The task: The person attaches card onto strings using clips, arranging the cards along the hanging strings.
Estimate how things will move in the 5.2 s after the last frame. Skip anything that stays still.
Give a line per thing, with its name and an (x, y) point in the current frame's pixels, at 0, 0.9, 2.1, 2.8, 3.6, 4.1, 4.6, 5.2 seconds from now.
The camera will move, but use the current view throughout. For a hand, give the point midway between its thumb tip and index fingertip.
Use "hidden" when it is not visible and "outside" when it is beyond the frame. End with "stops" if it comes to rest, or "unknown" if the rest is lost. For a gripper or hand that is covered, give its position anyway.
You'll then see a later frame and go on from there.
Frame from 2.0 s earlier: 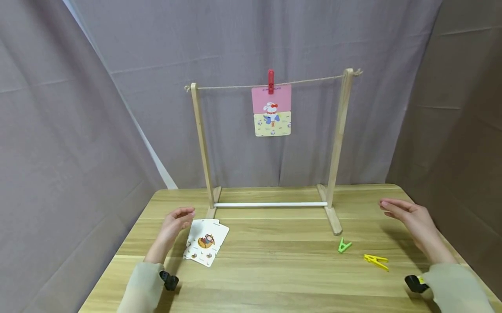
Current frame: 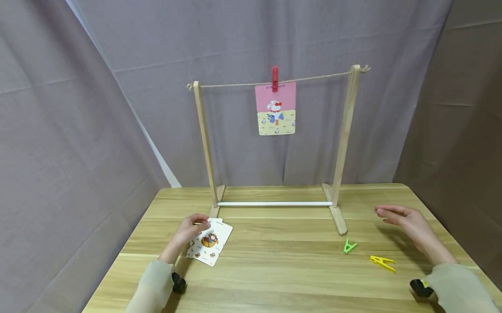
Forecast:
right hand: (385, 209) (382, 211) (369, 217) (365, 224) (358, 227) (356, 229) stops

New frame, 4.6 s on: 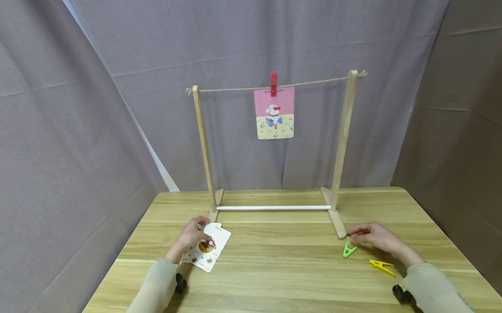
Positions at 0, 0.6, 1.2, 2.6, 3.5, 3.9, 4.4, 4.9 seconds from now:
right hand: (356, 235) (356, 236) (356, 236) (356, 245) (357, 245) (358, 243) (359, 238) (359, 235)

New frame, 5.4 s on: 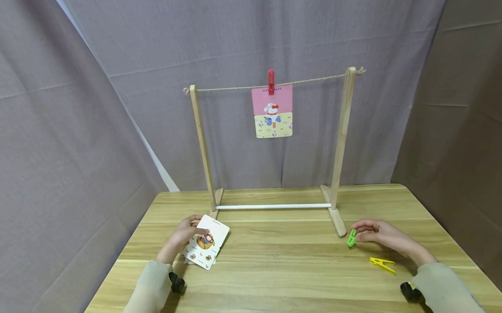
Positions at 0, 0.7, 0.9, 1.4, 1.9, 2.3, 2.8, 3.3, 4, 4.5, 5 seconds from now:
white card with monkey picture: (206, 243) (206, 235) (205, 231) (203, 217) (202, 208) (202, 199) (204, 186) (209, 170) (214, 151) (218, 138) (221, 125)
green clothespin: (352, 238) (356, 233) (356, 233) (356, 232) (359, 230) (362, 227) stops
left hand: (216, 225) (214, 217) (214, 213) (211, 202) (211, 193) (211, 184) (212, 172) (216, 157) (219, 138) (221, 127) (224, 115)
right hand: (361, 231) (364, 225) (364, 225) (363, 224) (366, 222) (368, 220) stops

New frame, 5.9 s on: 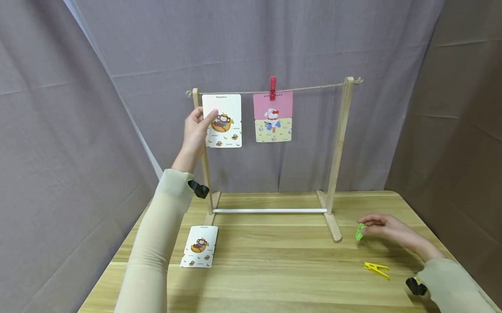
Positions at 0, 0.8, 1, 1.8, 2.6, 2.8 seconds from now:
green clothespin: (360, 232) (363, 221) (363, 210) (377, 170) (393, 118) (403, 100)
right hand: (367, 224) (369, 213) (370, 203) (386, 164) (402, 111) (413, 94)

